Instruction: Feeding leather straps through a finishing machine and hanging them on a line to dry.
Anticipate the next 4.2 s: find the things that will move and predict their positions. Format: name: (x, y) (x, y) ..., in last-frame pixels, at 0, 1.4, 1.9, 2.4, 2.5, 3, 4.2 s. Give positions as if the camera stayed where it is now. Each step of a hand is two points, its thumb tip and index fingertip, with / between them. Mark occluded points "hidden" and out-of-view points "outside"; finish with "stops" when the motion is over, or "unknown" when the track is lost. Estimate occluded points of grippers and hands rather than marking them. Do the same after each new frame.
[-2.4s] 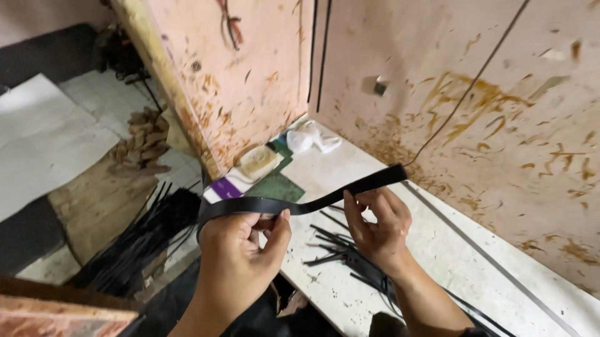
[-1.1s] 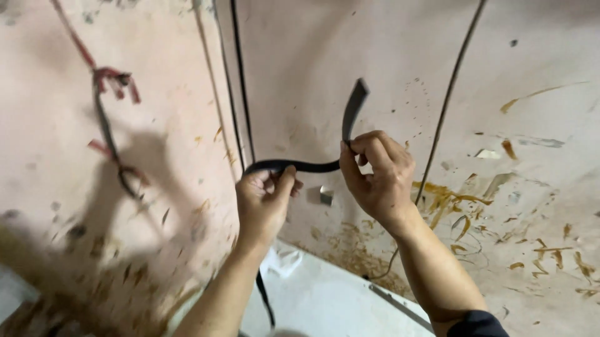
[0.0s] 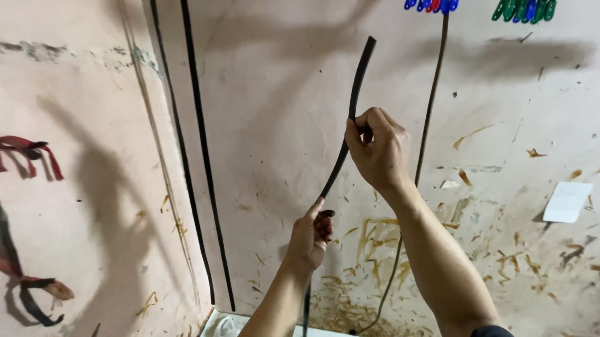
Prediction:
black leather strap: (324, 193) (332, 149) (330, 135) (309, 115) (302, 111) (271, 104) (243, 93)
blue clothespin: (411, 4) (411, 4) (411, 4) outside outside outside outside
left hand: (323, 198)/(331, 213) (335, 49)/(333, 54) (327, 42)/(324, 53) (306, 25)/(308, 30) (299, 23)/(300, 27) (269, 15)/(270, 20) outside/(240, 5)
right hand: (356, 121)/(357, 130) (337, 87)/(343, 90) unknown

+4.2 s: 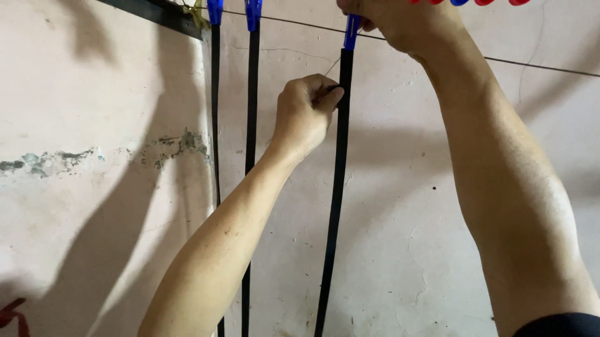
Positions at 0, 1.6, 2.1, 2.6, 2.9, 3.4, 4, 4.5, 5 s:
black leather strap: (332, 229) (303, 223) (307, 221) outside stops
left hand: (339, 91)/(342, 100) (300, 152)/(294, 122) (303, 156)/(296, 122) (314, 177)/(297, 141) (347, 252)/(335, 207) outside outside outside outside

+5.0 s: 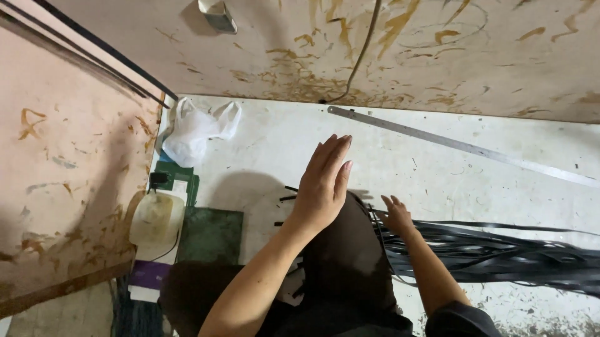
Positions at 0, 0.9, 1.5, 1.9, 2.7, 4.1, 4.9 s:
left hand: (350, 163)/(350, 139) (352, 141)/(345, 116) (353, 134)/(348, 109) (359, 146)/(354, 121) (453, 199)/(447, 173) outside outside
right hand: (377, 215)/(381, 195) (367, 232)/(366, 203) (368, 233)/(366, 206) (368, 232)/(367, 205) (419, 259)/(445, 230) (512, 246)/(519, 234) outside

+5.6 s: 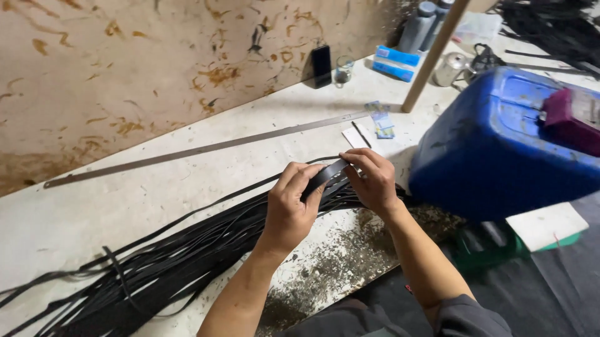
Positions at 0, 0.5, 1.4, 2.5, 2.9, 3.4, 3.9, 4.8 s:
black leather strap: (326, 174) (463, 152) (539, 116) (522, 45) (545, 35) outside outside (479, 90)
left hand: (326, 179)/(327, 165) (484, 153)/(486, 139) (531, 104)/(532, 98) outside outside outside outside (520, 95)/(517, 90)
right hand: (343, 160)/(339, 156) (466, 145)/(465, 137) (550, 141)/(548, 135) outside outside outside outside (534, 118)/(526, 122)

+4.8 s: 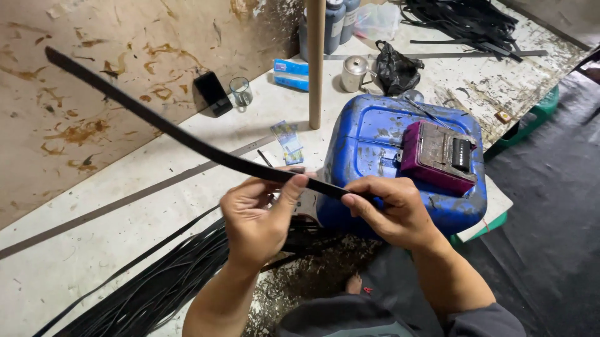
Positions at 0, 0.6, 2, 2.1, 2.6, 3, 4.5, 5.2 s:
black leather strap: (272, 174) (301, 196) (304, 169) (301, 169) (312, 156) (324, 142) (394, 92) (390, 94)
left hand: (311, 181)/(308, 173) (341, 205)/(342, 199) (322, 177)/(321, 172) (360, 199)/(360, 187) (357, 178)/(353, 166) (367, 156)/(362, 150) (482, 132)/(483, 138) (482, 140)/(482, 145)
right hand: (346, 194)/(339, 198) (353, 214)/(354, 208) (389, 210)/(392, 205) (378, 208)/(381, 202) (405, 200)/(409, 190) (433, 189)/(436, 179) (480, 143)/(486, 148) (489, 150)/(481, 153)

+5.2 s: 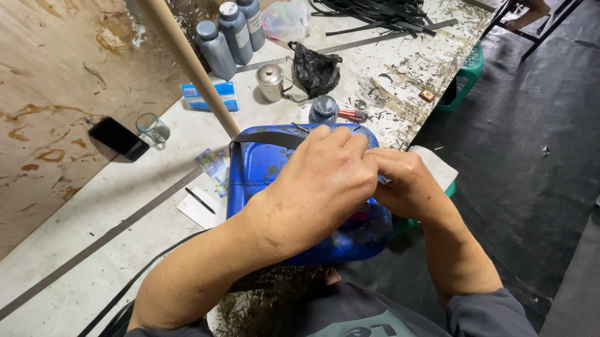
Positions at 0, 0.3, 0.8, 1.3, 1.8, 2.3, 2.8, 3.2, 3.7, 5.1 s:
black leather strap: (255, 138) (258, 138) (259, 140) (247, 150) (235, 162) (242, 164) (249, 164) (248, 166) (246, 167) (250, 174)
left hand: (356, 173)/(357, 179) (352, 172)/(354, 180) (349, 173)/(352, 180) (317, 177)/(319, 181) (311, 181)/(311, 181) (320, 180)/(320, 186) (337, 180)/(336, 187) (332, 179)/(335, 188) stops
right hand: (377, 172)/(367, 178) (369, 170)/(366, 180) (365, 168)/(373, 181) (346, 178)/(342, 175) (340, 176)/(345, 178) (352, 180)/(357, 181) (353, 178)/(359, 181) (375, 177)/(383, 181) (376, 178)/(385, 181) (355, 175)/(358, 177)

